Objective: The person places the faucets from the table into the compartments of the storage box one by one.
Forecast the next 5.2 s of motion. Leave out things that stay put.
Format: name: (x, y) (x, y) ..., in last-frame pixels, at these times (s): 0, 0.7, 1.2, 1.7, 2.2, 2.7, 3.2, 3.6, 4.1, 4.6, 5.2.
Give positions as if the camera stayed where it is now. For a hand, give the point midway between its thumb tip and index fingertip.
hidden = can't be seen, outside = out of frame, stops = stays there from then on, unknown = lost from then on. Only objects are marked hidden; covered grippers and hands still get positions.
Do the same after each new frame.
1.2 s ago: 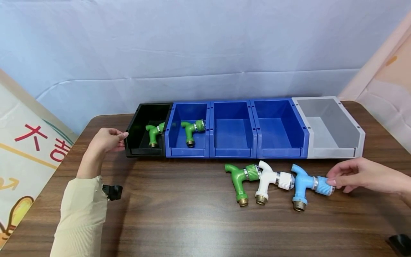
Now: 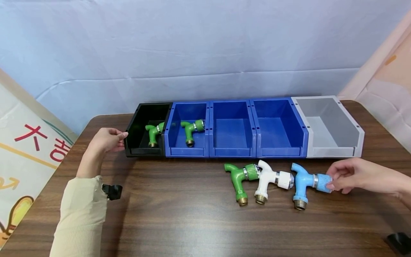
light blue faucet: (304, 181) (308, 178) (309, 177) (311, 173) (318, 169) (315, 161) (309, 154) (299, 151) (283, 146) (271, 143) (262, 137)
right hand: (333, 182) (335, 175) (334, 170) (337, 166) (346, 159) (342, 150) (334, 143) (324, 139) (305, 134) (291, 132) (282, 126)

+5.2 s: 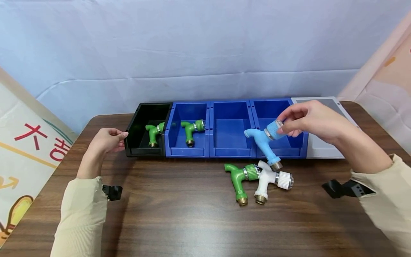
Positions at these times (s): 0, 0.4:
light blue faucet: (262, 137) (254, 132)
right hand: (283, 126) (273, 120)

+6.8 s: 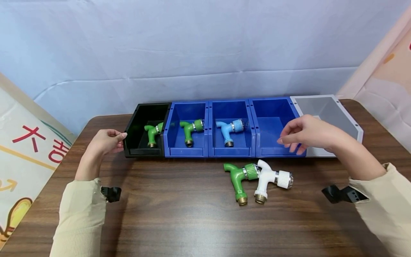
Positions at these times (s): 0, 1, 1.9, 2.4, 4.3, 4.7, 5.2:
white faucet: (266, 176) (266, 176) (267, 176) (267, 176) (274, 173) (276, 174) (282, 174)
right hand: (284, 141) (294, 163) (292, 178) (294, 182) (297, 169) (298, 168) (303, 165)

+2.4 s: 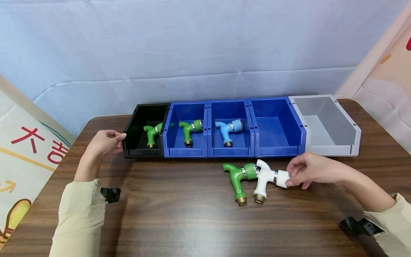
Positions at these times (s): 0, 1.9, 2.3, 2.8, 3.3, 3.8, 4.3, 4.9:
white faucet: (266, 176) (273, 173) (275, 173) (280, 173) (283, 168) (285, 157) (285, 145) (285, 133)
right hand: (292, 181) (296, 168) (297, 167) (301, 165) (305, 158) (308, 147) (308, 134) (309, 122)

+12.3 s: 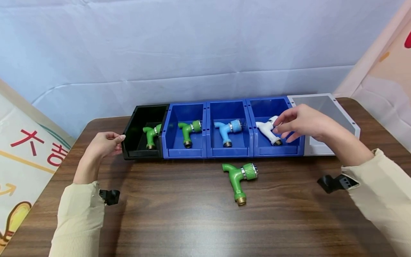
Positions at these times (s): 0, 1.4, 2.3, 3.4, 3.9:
right hand: (278, 128) (263, 162) (257, 169) (255, 171) (256, 172)

